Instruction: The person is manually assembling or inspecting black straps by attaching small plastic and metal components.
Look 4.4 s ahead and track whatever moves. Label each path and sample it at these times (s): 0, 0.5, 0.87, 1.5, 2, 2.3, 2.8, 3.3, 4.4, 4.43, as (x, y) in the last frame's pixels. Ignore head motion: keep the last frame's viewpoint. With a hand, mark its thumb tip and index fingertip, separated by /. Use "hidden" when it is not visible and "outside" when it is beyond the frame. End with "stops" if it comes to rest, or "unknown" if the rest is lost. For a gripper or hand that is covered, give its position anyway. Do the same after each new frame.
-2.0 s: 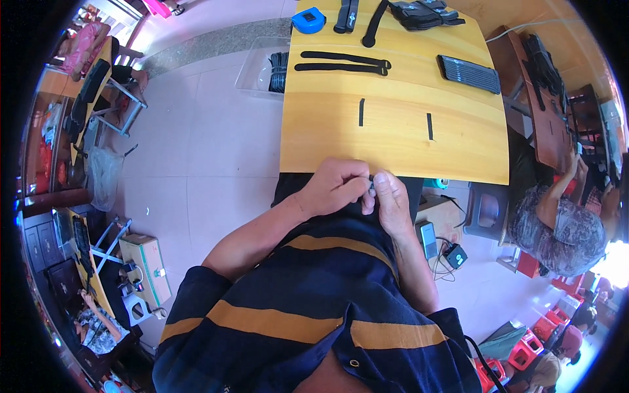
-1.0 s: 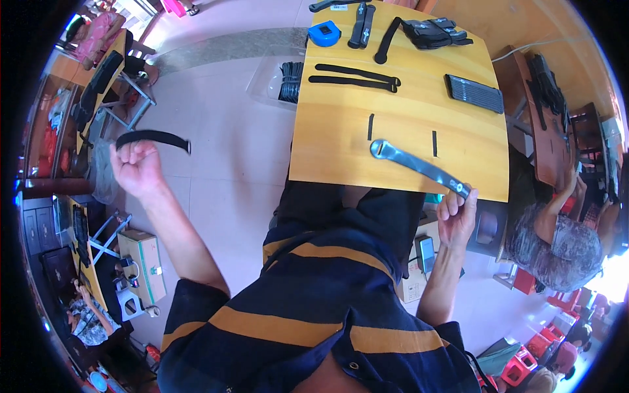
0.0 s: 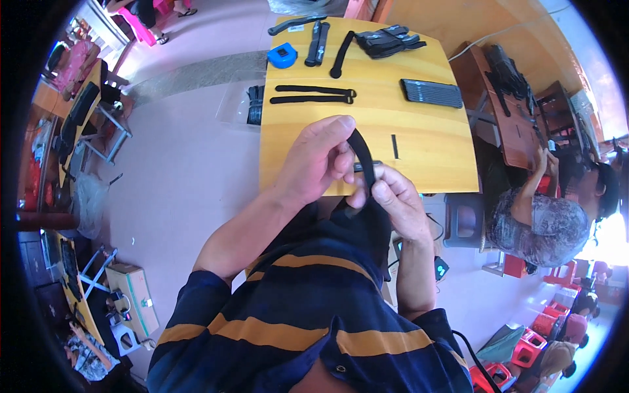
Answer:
black hook-and-loop strap with buckle: (364, 155) (447, 144) (441, 140) (438, 141) (438, 125) stops
stack of black-and-gray logo straps: (358, 168) (350, 167) (349, 169) (348, 166) (357, 188) (368, 188) (377, 192) (381, 192) (389, 181) (391, 179)
left hand: (344, 118)/(342, 148) (336, 170)/(333, 161) (327, 180)/(326, 168) (322, 177)/(329, 163) (332, 192)/(340, 178) (344, 195)/(353, 180) (353, 203)/(360, 183) (357, 201)/(365, 183) (357, 196)/(363, 181) (356, 194)/(362, 180)
right hand: (377, 182)/(361, 182) (448, 143)/(442, 151) (449, 146)/(454, 147) (452, 149)/(450, 144) (453, 128)/(451, 120) (491, 185)/(488, 183) outside outside outside outside

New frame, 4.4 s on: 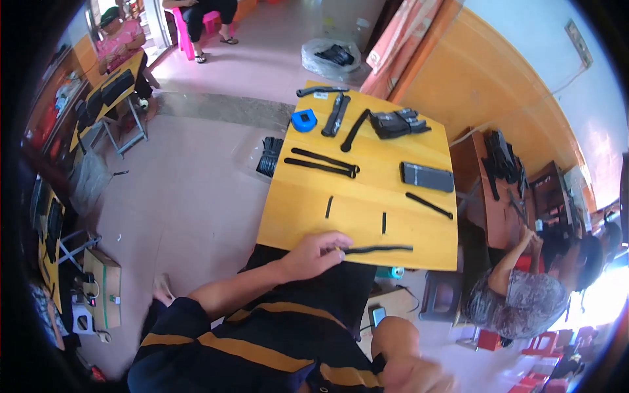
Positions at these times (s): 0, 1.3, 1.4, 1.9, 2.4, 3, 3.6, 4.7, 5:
stack of black-and-gray logo straps: (374, 249) (371, 232) (367, 233) (361, 237) (355, 240) (359, 241) (356, 243) stops
left hand: (341, 257)/(349, 246) (332, 242)/(335, 233) (339, 236)/(340, 235) (351, 242)/(350, 238) (345, 244)/(343, 242) (349, 243)/(350, 243) (346, 241)/(347, 244) stops
right hand: outside (369, 237)/(373, 225) (366, 238)/(370, 227) (360, 244)/(364, 231) (355, 246)/(358, 232) (357, 248)/(361, 234) (356, 249)/(358, 235) (354, 251)/(355, 238) unknown

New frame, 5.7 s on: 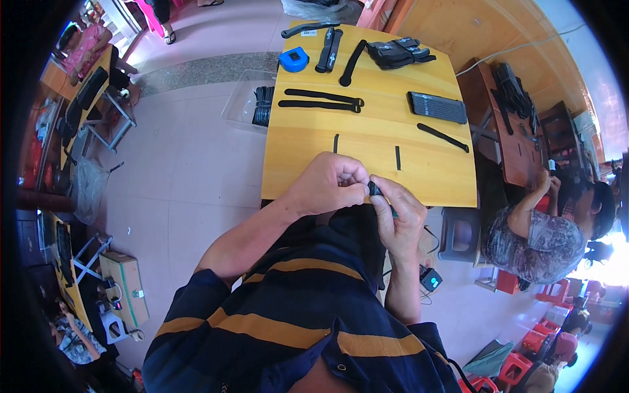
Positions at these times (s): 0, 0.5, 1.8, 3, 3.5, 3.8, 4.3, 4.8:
stack of black-and-gray logo straps: (374, 190) (372, 192) (368, 191) (364, 188) (364, 188) (360, 190) (362, 190) (353, 192)
left hand: (363, 192)/(363, 194) (360, 193)/(361, 195) (356, 193)/(357, 196) (359, 193)/(357, 193) (356, 195)/(356, 194) (352, 194)/(350, 194) (352, 195)/(351, 197) (351, 190)/(345, 199)
right hand: (374, 195)/(375, 179) (373, 199)/(375, 183) (368, 198)/(371, 181) (363, 194)/(366, 184) (365, 192)/(369, 188) (361, 193)/(364, 190) (362, 190)/(363, 189) (358, 193)/(358, 189)

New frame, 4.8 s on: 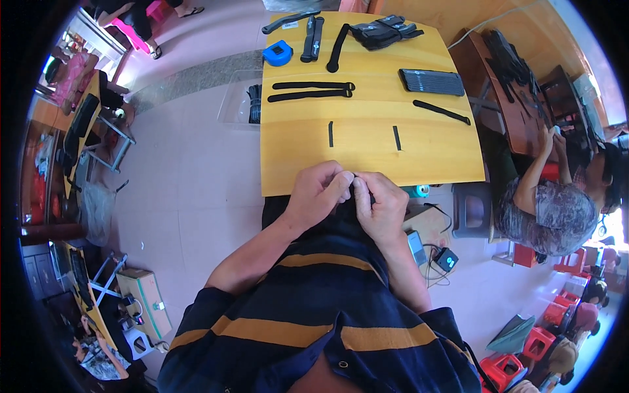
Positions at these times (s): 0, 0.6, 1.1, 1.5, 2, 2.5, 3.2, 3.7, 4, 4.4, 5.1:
gray-backed strap with white logo: hidden hidden hidden hidden hidden (397, 207) (392, 270) (507, 154) (475, 140) (451, 137) (448, 135)
stack of black-and-gray logo straps: (353, 179) (355, 174) (373, 173) (367, 167) (369, 166) (409, 166) (470, 217) (426, 232) (430, 233) (438, 226) (426, 215)
left hand: (351, 177)/(346, 187) (351, 175)/(343, 184) (368, 193)/(364, 200) (369, 176)/(357, 182) (363, 169)/(354, 177) (380, 238)/(372, 242) (344, 281)/(332, 275) (503, 141)/(495, 147) (449, 126)/(443, 132) (415, 122)/(409, 125) (425, 192)/(421, 194)
right hand: (358, 179)/(357, 175) (355, 174)/(349, 176) (385, 152)/(368, 167) (376, 161)/(362, 168) (377, 163)/(358, 159) (432, 139)/(413, 144) (497, 208)/(492, 203) (463, 219)/(453, 213) (461, 222)/(456, 214) (470, 219)/(465, 205) (434, 196)/(438, 184)

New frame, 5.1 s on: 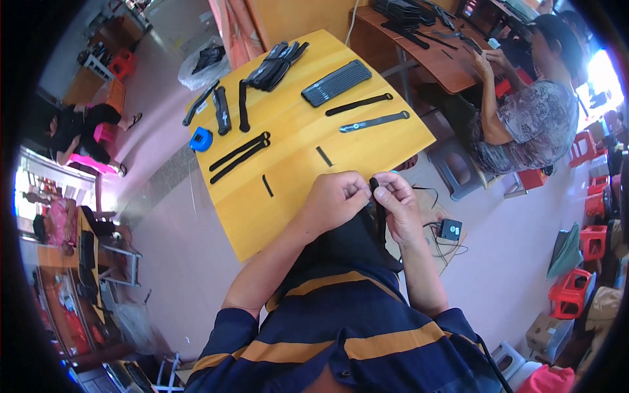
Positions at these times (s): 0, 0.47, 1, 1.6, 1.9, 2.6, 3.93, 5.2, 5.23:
stack of black-and-gray logo straps: (379, 211) (354, 211) (342, 218) (340, 220) (340, 220) (334, 218) (356, 169) (348, 185) (348, 186)
left hand: (366, 192)/(364, 195) (344, 203)/(342, 206) (332, 212)/(330, 214) (328, 214)/(326, 215) (328, 214)/(326, 217) (323, 211)/(322, 206) (324, 220)/(324, 215) (329, 225)/(325, 227) (330, 225)/(325, 227)
right hand: (377, 190)/(377, 176) (352, 209)/(354, 194) (340, 216)/(344, 207) (337, 218)/(341, 210) (336, 219)/(340, 210) (334, 213)/(337, 207) (336, 213)/(333, 196) (340, 216)/(335, 210) (340, 217)/(335, 212)

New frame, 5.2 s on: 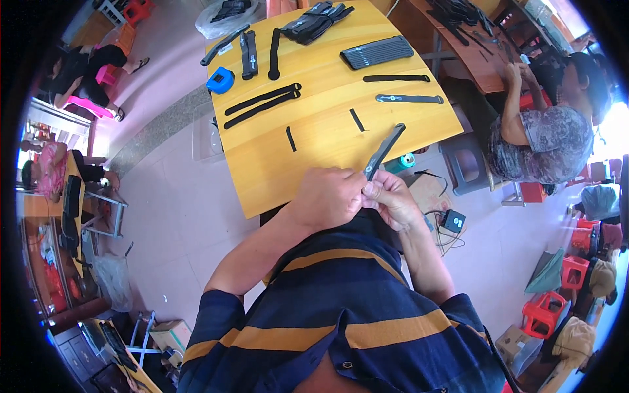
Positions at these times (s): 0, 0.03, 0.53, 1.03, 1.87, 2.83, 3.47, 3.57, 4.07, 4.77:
stack of black-and-gray logo straps: (382, 152) (382, 153) (384, 152) (377, 148) (392, 145) (374, 196) (369, 201) (367, 194) (360, 185) (348, 187)
left hand: (357, 190)/(353, 191) (357, 190)/(352, 191) (360, 191)/(352, 191) (362, 187)/(357, 188) (366, 180)/(375, 172) (356, 183)/(372, 162) (356, 184)/(360, 182) (356, 185)/(359, 183) (351, 186)/(353, 184) (344, 190)/(348, 185)
right hand: (367, 183)/(360, 177) (367, 184)/(360, 178) (367, 186)/(363, 186) (369, 189)/(373, 197) (373, 185)/(377, 192) (368, 178)/(367, 176) (368, 177)/(360, 182) (369, 177)/(361, 184) (363, 180)/(361, 183) (351, 184)/(352, 187)

